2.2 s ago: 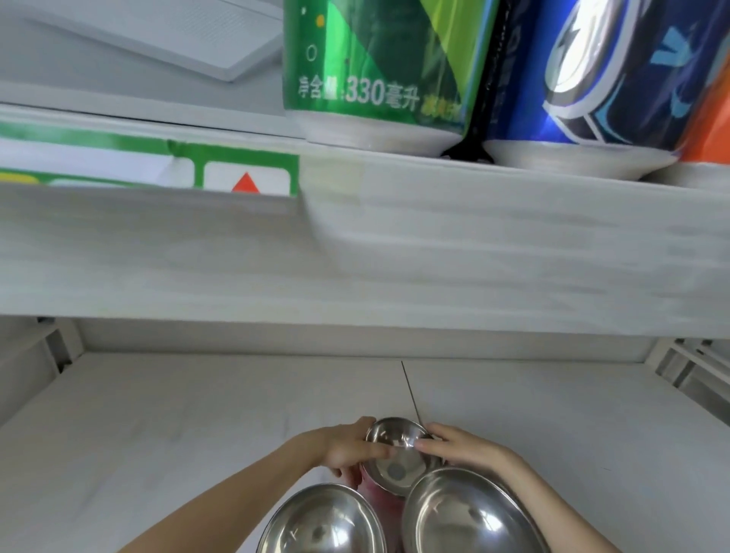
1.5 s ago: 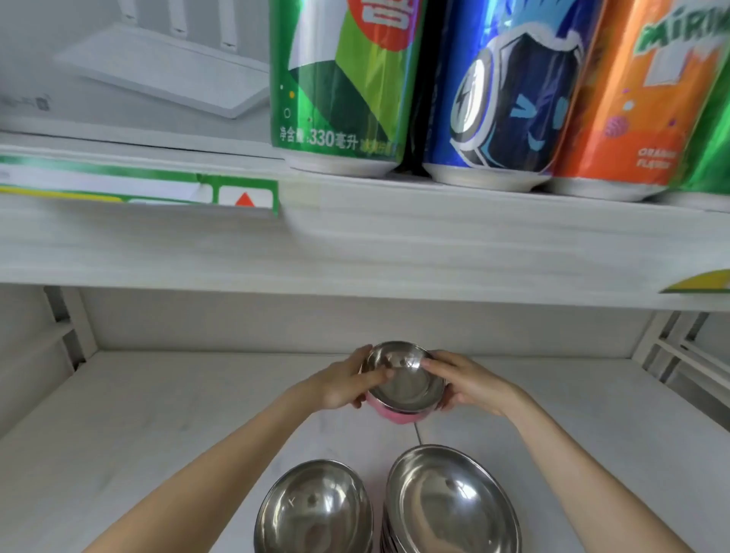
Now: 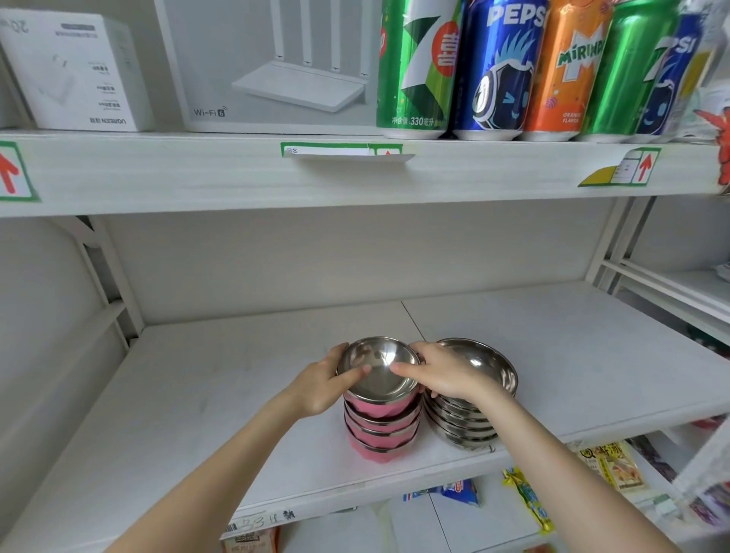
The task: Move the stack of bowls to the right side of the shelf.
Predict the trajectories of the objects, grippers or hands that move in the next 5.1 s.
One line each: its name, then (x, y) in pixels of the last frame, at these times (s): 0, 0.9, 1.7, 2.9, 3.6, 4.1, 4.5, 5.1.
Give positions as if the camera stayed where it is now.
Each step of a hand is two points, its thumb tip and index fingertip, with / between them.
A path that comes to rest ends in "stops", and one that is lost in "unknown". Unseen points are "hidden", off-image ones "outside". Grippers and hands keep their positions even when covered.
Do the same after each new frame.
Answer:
stack of steel bowls: (473, 396) (473, 396) (473, 396) (465, 391) (577, 371) (680, 352) (724, 334) outside
left hand: (368, 364)/(349, 344) (381, 396)/(354, 341) (534, 479)/(482, 421) (498, 394)/(459, 374) (618, 378)/(593, 358) outside/(688, 332) outside/(726, 317) outside
right hand: (390, 363)/(401, 360) (425, 401)/(436, 340) (600, 457)/(594, 388) (509, 384)/(493, 369) (644, 366)/(605, 351) outside/(708, 335) outside outside

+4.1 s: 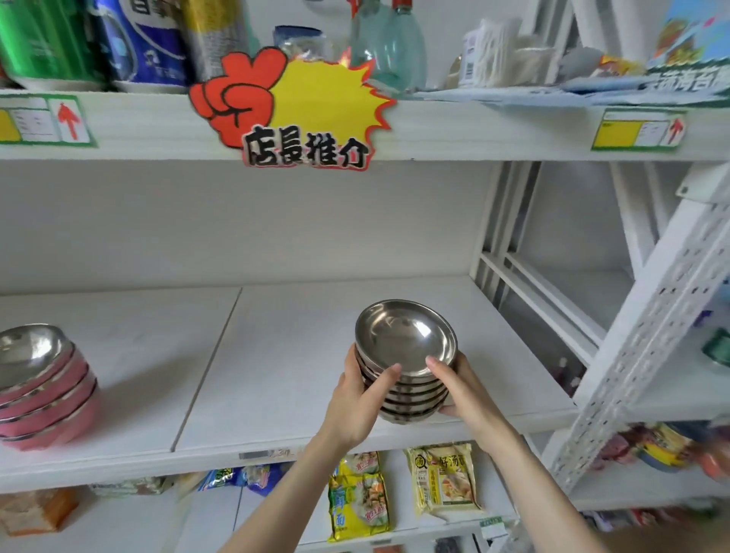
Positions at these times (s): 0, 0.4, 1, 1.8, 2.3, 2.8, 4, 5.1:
pink bowl with steel interior: (27, 363) (27, 363) (27, 363) (27, 363) (27, 363) (27, 363) (27, 363) (70, 353)
stack of steel bowls: (405, 358) (484, 343) (514, 346) stops
stack of pink bowls: (41, 387) (41, 387) (41, 387) (41, 387) (41, 387) (41, 387) (41, 387) (85, 372)
left hand: (398, 363)/(381, 335) (504, 343)/(470, 321) (542, 340)/(515, 322) (527, 345)/(478, 325) (451, 381)/(416, 347) (280, 403)/(258, 361) outside (10, 364)/(52, 356)
right hand: (423, 356)/(432, 341) (519, 339)/(513, 326) (554, 337)/(544, 329) (548, 340)/(561, 319) (496, 366)/(516, 324) (331, 387)/(361, 343) (12, 373)/(90, 341) (63, 356)/(116, 354)

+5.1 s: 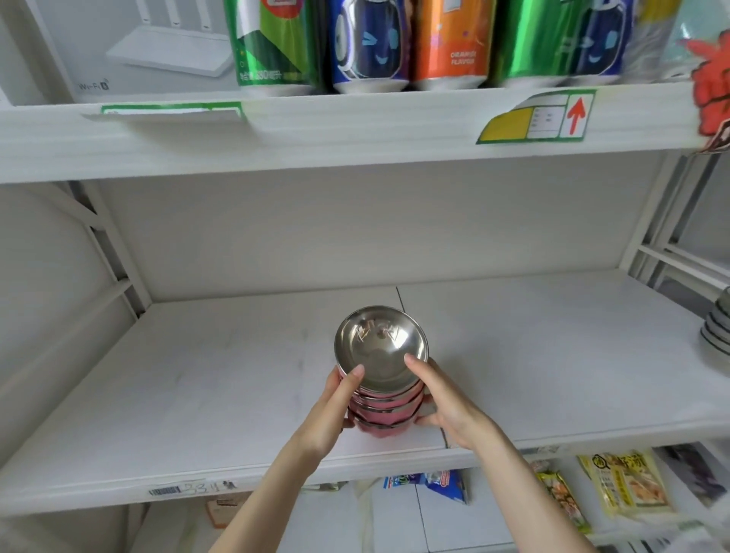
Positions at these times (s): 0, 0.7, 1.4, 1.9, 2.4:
pink bowl with steel interior: (381, 351) (562, 335) (706, 318) stops
stack of pink bowls: (382, 371) (555, 356) (694, 338) stops
left hand: (357, 362)/(359, 355) (554, 345)/(539, 339) (717, 322)/(684, 318) (719, 316)/(682, 312) (723, 316)/(670, 324)
right hand: (401, 354)/(399, 352) (595, 335)/(568, 339) outside/(703, 318) outside/(696, 323) outside/(714, 310)

